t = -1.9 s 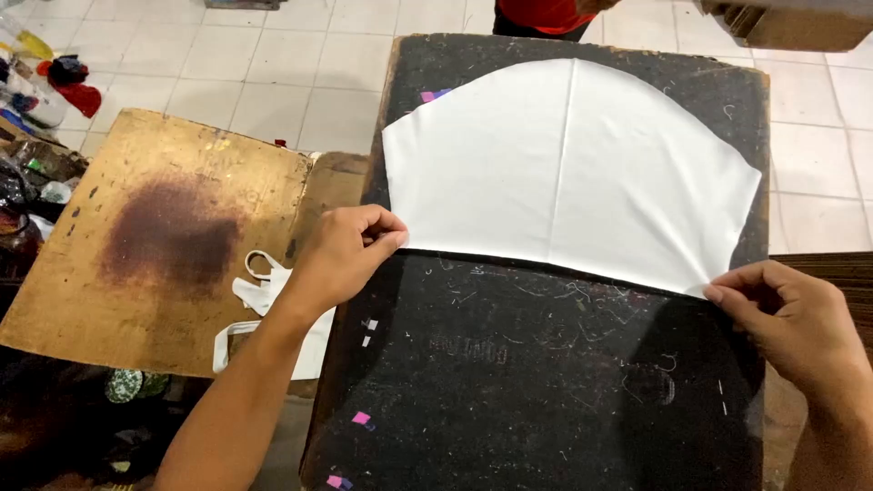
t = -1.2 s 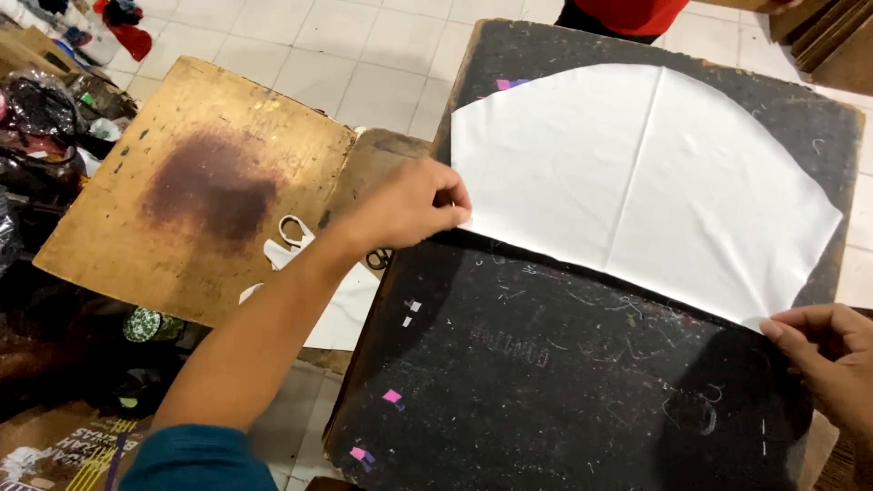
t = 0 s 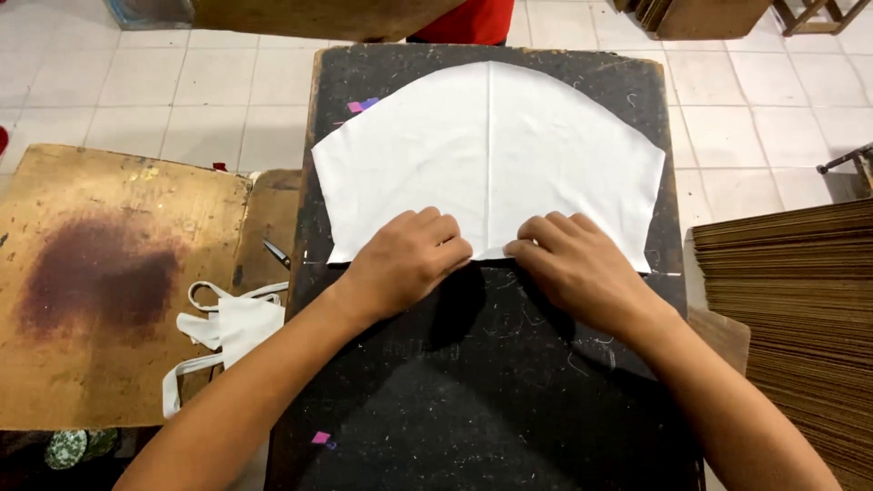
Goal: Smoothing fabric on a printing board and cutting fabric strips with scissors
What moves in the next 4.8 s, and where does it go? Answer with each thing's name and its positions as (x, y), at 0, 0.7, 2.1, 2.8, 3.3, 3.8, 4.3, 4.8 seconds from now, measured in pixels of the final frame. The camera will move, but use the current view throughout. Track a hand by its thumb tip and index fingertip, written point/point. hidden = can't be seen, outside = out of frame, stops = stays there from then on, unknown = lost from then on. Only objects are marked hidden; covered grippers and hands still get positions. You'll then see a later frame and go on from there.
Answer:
left hand: (473, 257)/(457, 253) (461, 219)/(461, 201) (370, 193)/(331, 144) (421, 264)/(403, 203) (393, 340)/(359, 267) (226, 385)/(229, 373) (292, 395)/(284, 380) (281, 391)/(277, 383)
right hand: (522, 262)/(516, 256) (519, 234)/(510, 233) (512, 228)/(493, 182) (448, 240)/(427, 187) (532, 333)/(565, 256) outside outside outside

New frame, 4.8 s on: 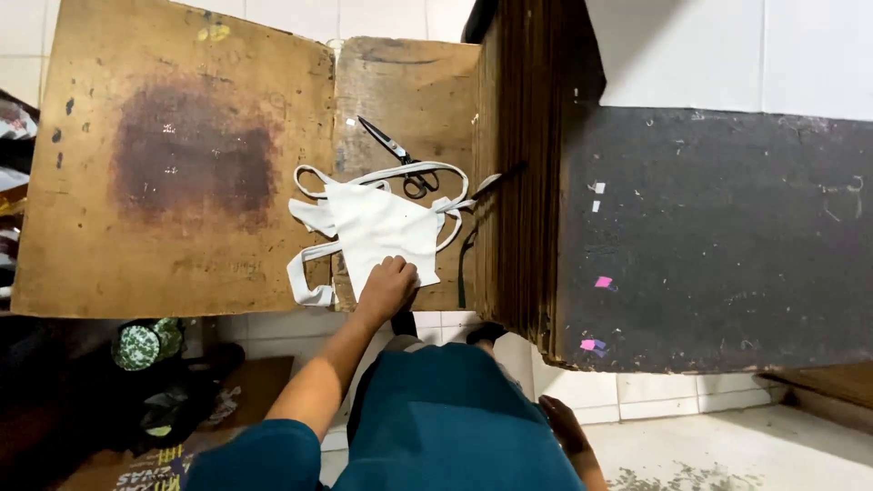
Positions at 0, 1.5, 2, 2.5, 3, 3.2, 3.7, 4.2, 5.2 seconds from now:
white fabric sleeve panel: (385, 232) (385, 232) (385, 232) (382, 237) (376, 237) (354, 161) (400, 261) (402, 303) (452, 351)
black printing board with faded white lettering: hidden (719, 170) (719, 170) (719, 170) (719, 170) (719, 170) (710, 160) (697, 153) (629, 137)
left hand: (413, 282)/(409, 274) (404, 223)/(396, 231) (405, 314)/(393, 315) (406, 282)/(397, 285) (307, 198)/(314, 211) (263, 133)/(275, 137) (311, 188)/(303, 191) (330, 277)/(295, 262) unknown
right hand: (536, 412)/(536, 396) (540, 405)/(538, 403) (536, 396)/(534, 392) (535, 404)/(532, 400) (567, 404)/(551, 402) (624, 395)/(615, 389) (749, 418)/(777, 356) (750, 412)/(783, 349) (788, 141)/(786, 87)

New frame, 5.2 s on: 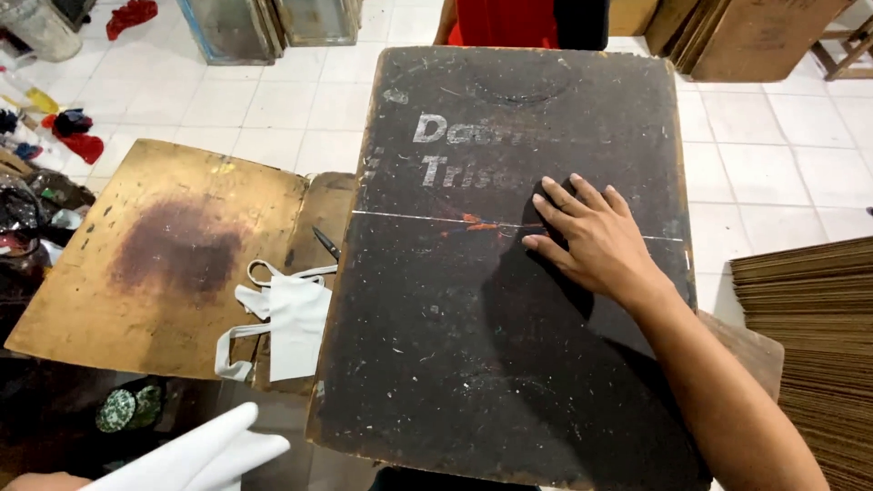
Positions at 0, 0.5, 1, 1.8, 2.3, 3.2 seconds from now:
white fabric sleeve panel: (202, 384) (225, 408) (183, 438) (173, 394) (215, 355) (220, 391)
black printing board with faded white lettering: (511, 245) (500, 244) (508, 249) (556, 234) (663, 233) (848, 231)
right hand: (528, 241)/(534, 202) (514, 260)/(510, 203) outside/(469, 424) (626, 464)/(609, 414) unknown

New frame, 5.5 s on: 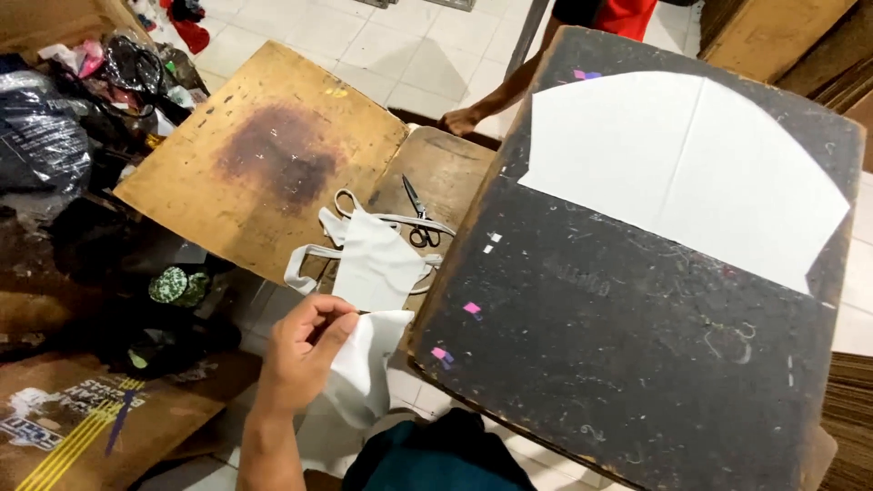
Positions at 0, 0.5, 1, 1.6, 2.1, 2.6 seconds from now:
white fabric sleeve panel: (363, 361) (323, 324) (363, 336) (347, 425) (403, 458) outside
left hand: (351, 320)/(352, 317) (320, 308)/(325, 308) (363, 314)/(368, 318) (363, 413)/(375, 388) (377, 453)/(394, 430) (424, 485)/(421, 487)

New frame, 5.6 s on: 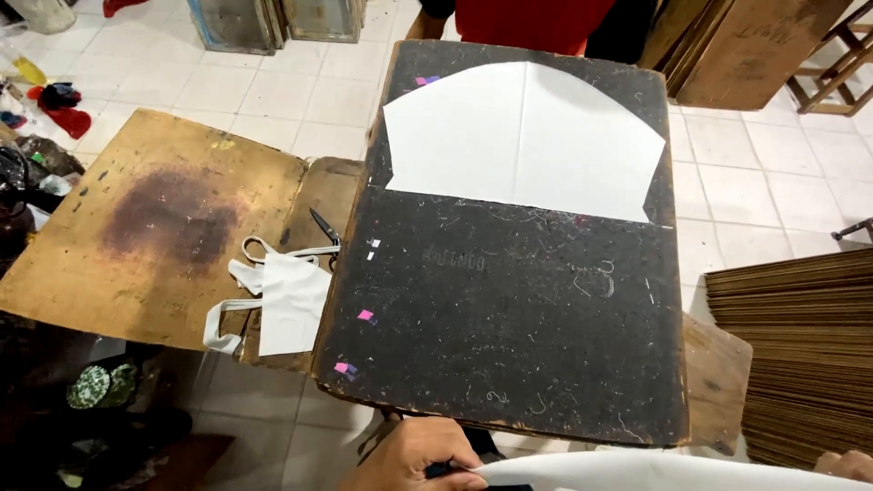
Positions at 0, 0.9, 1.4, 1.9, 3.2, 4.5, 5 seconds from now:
white fabric sleeve panel: (655, 475) outside outside outside outside outside (601, 327)
left hand: (484, 478)/(483, 476) outside outside outside outside outside (459, 246)/(459, 250)

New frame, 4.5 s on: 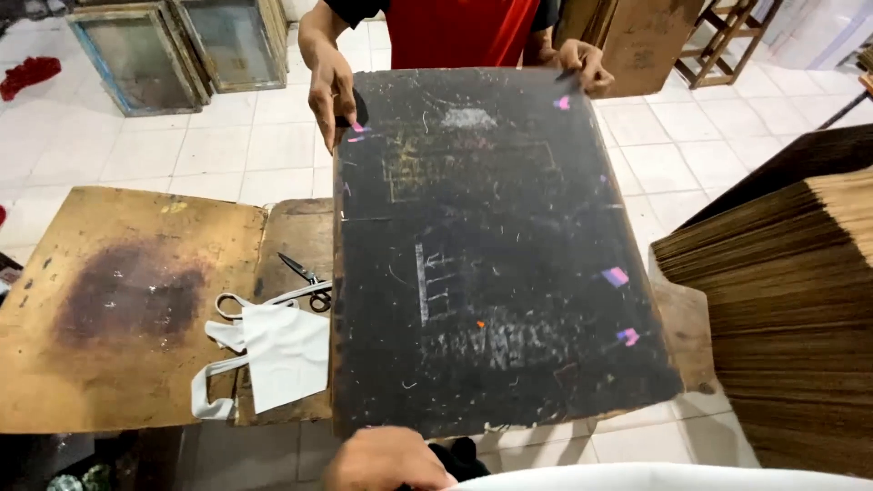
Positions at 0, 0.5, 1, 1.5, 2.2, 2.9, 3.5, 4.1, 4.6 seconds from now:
white fabric sleeve panel: (655, 479) (610, 273) (565, 314) (574, 271) (492, 36) (488, 147) (484, 148) (481, 148) (483, 154)
left hand: (434, 484)/(455, 481) (476, 234)/(474, 239) (475, 309)/(468, 310) (432, 227)/(433, 227) (352, 42)/(360, 54) (387, 128)/(373, 122) (383, 124)/(376, 123) (376, 131)/(370, 121) (346, 134)/(342, 125)

